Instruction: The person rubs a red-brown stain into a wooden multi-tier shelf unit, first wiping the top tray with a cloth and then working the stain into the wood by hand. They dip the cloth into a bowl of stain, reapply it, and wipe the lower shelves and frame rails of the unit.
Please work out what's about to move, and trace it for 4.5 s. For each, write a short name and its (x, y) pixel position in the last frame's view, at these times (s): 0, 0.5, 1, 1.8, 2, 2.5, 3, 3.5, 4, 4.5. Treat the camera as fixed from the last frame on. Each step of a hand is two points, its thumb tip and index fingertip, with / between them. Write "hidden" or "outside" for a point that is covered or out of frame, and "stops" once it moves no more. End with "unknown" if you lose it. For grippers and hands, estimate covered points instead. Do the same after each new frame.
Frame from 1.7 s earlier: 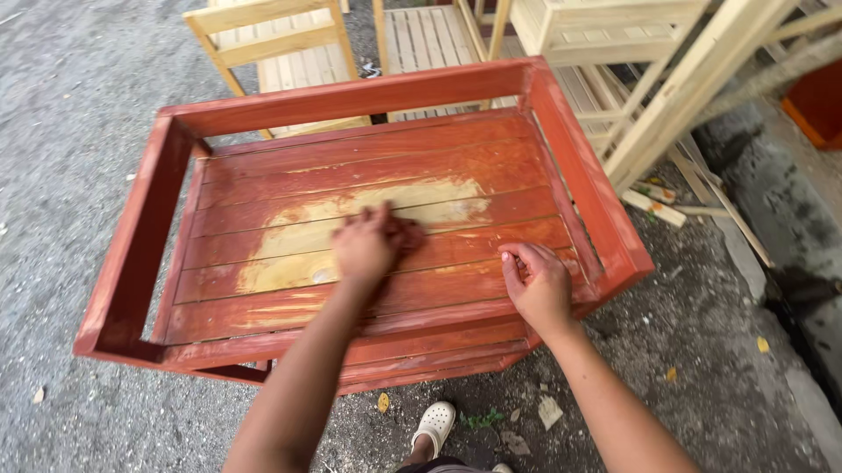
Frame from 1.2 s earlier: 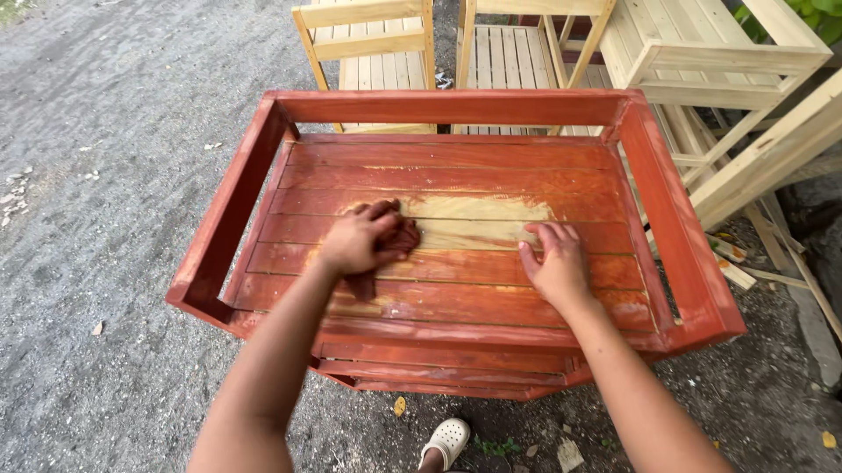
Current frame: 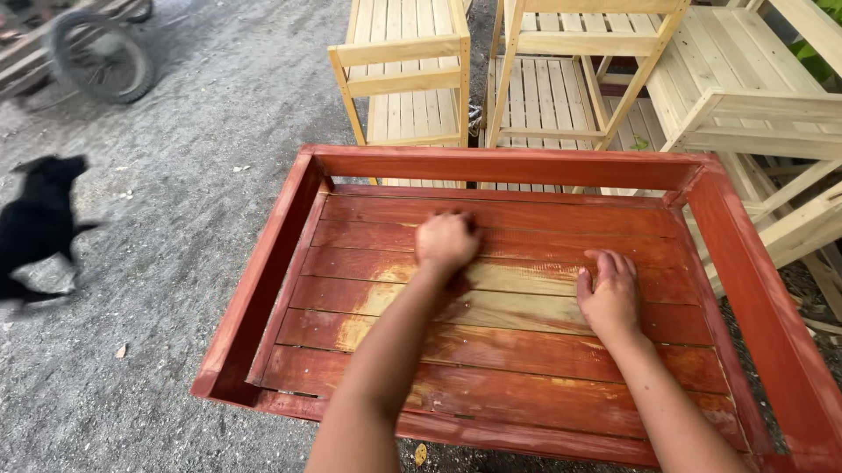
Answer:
red-brown stained cloth: (463, 250) (378, 281) (540, 308) (332, 303) (410, 310) (461, 332) (414, 320) (452, 337) (369, 333) (563, 361)
left hand: (478, 227)/(470, 225) (392, 254)/(382, 247) (579, 294)/(568, 280) (348, 276)/(336, 270) (427, 292)/(413, 283) (484, 313)/(471, 300) (416, 292)/(406, 279) (472, 316)/(461, 294) (373, 302)/(366, 290) (608, 348)/(597, 330)
right hand: (584, 269)/(590, 254) (602, 340)/(613, 323) (596, 346)/(608, 328) (573, 363)/(583, 346) (581, 370)/(591, 352) (596, 380)/(606, 362) (591, 387)/(601, 370) (584, 392)/(597, 372) (607, 406)/(618, 388) (619, 424)/(633, 405)

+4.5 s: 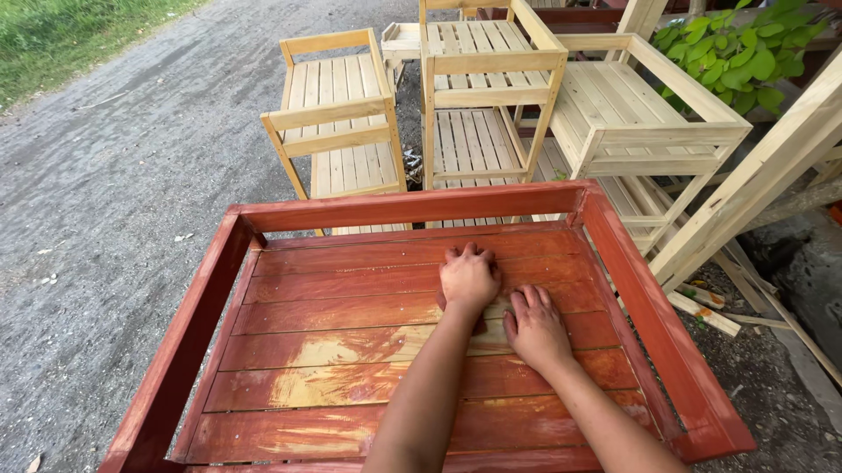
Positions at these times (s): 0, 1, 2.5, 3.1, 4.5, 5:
red-brown stained cloth: (471, 286) (397, 301) (401, 295) (266, 322) (388, 304) (247, 319)
left hand: (496, 269)/(490, 261) (404, 278)/(393, 267) (409, 275)/(409, 274) (266, 292)/(264, 289) (400, 290)/(397, 282) (256, 285)/(251, 282)
right hand: (507, 313)/(514, 300) (502, 321)/(508, 308) (491, 326)/(498, 318) (489, 331)/(497, 325) (490, 345)/(503, 340) (474, 333)/(488, 325)

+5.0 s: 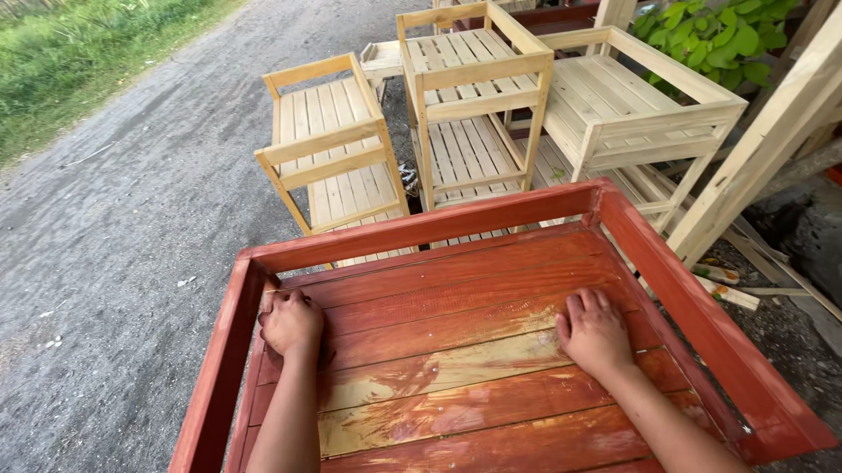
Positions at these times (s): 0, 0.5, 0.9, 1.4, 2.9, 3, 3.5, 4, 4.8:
red-brown stained cloth: (305, 335) (535, 265) (563, 253) (361, 299) (515, 333) (458, 341) (279, 392) (552, 377) (363, 413)
left hand: (310, 296)/(304, 294) (550, 246)/(540, 235) (592, 243)/(589, 230) (364, 267)/(357, 263) (517, 306)/(512, 298) (462, 315)/(456, 303) (282, 350)/(273, 351) (584, 368)/(576, 351) (376, 359)/(361, 358)
right hand: (561, 315)/(574, 305) (569, 313)/(583, 297) (565, 316)/(578, 298) (538, 308)/(555, 296) (609, 414)/(609, 390) (579, 415)/(578, 391) (540, 431)/(542, 408) outside/(642, 453) (573, 465)/(575, 442)

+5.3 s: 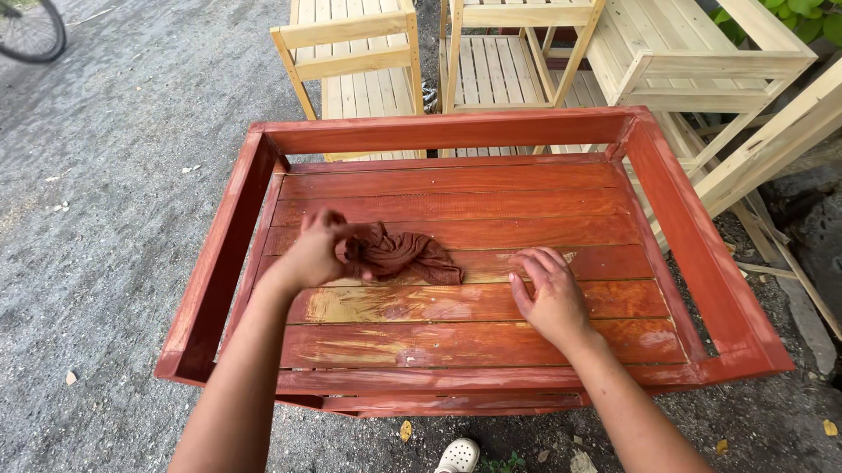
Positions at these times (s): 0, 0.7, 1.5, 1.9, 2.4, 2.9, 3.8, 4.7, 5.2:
red-brown stained cloth: (395, 254) (339, 232) (597, 229) (390, 244) (342, 246) (586, 242) (412, 291) (315, 313) (548, 317)
left hand: (372, 277)/(372, 226) (339, 252)/(333, 200) (620, 238)/(632, 233) (395, 237)/(405, 222) (343, 237)/(346, 223) (626, 242)/(628, 231) (423, 291)/(420, 279) (341, 304)/(317, 298) (587, 311)/(561, 302)
right hand: (512, 274)/(515, 262) (543, 271)/(545, 258) (582, 328)/(584, 309) (546, 304)/(548, 284) (573, 310)/(575, 290) (605, 330)/(601, 310) (570, 322)/(566, 307) (668, 429)/(660, 407) (718, 470)/(708, 446)

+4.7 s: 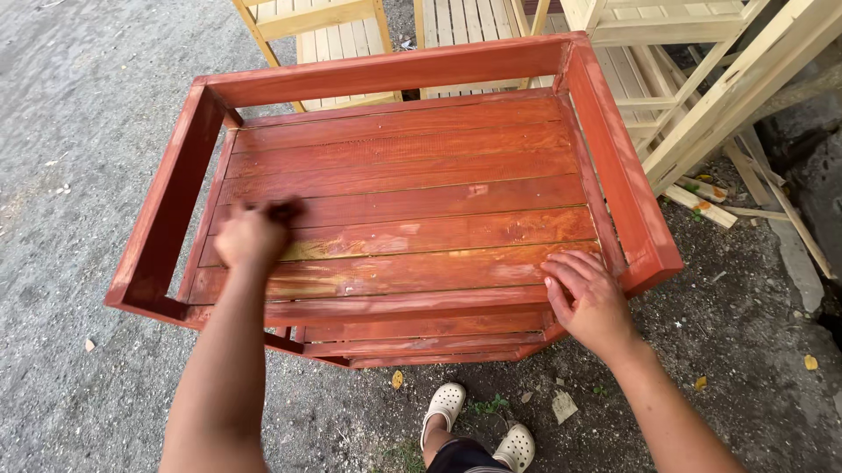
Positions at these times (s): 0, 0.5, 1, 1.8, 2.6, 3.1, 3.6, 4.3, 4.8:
red-brown stained cloth: (274, 221) (472, 212) (441, 207) (316, 232) (340, 228) (264, 242) (295, 234) (327, 232) (203, 245)
left hand: (295, 211)/(277, 210) (502, 203)/(485, 200) (459, 202)/(462, 192) (329, 221)/(327, 212) (349, 218)/(346, 208) (263, 234)/(276, 227) (304, 233)/(308, 224) (377, 212)/(368, 206) (239, 210)/(228, 209)
right hand: (550, 280)/(547, 265) (582, 303)/(577, 287) (506, 251)/(505, 238) (350, 251)/(349, 241) (399, 217)/(397, 207) (456, 217)/(454, 208) (398, 225)/(395, 208) (399, 223)/(391, 195) (398, 223)/(390, 195)

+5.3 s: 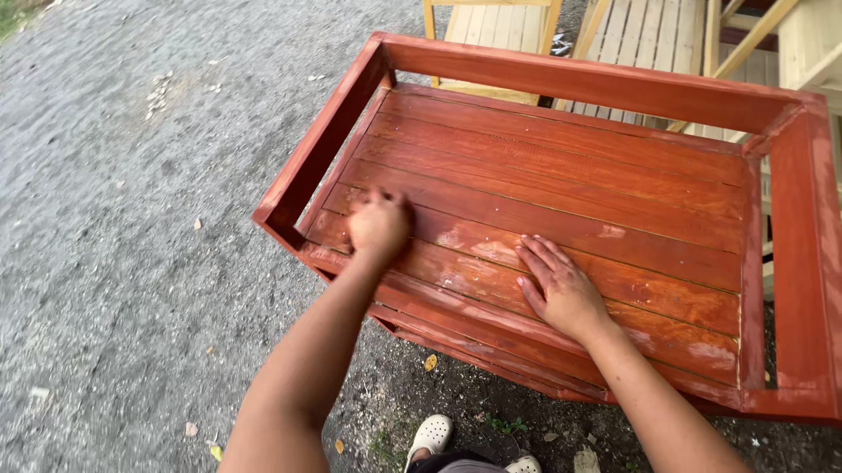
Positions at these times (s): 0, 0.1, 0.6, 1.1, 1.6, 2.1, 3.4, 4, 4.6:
red-brown stained cloth: (389, 221) (350, 209) (454, 247) (621, 309) (500, 282) (295, 221) (277, 230) (561, 357) (444, 279)
left hand: (401, 209)/(397, 204) (370, 184)/(366, 186) (490, 253)/(481, 238) (686, 341)/(686, 320) (520, 291)/(533, 288) (324, 207)/(314, 203) (301, 225)/(298, 218) (598, 374)/(594, 357) (472, 283)/(469, 268)
right hand: (522, 280)/(522, 248) (517, 281)/(519, 251) (598, 299)/(603, 280) (693, 400)/(693, 381) (554, 391)/(558, 375) (534, 396)/(536, 381) (463, 349)/(461, 337) (617, 459)/(614, 443) (566, 394)/(564, 383)

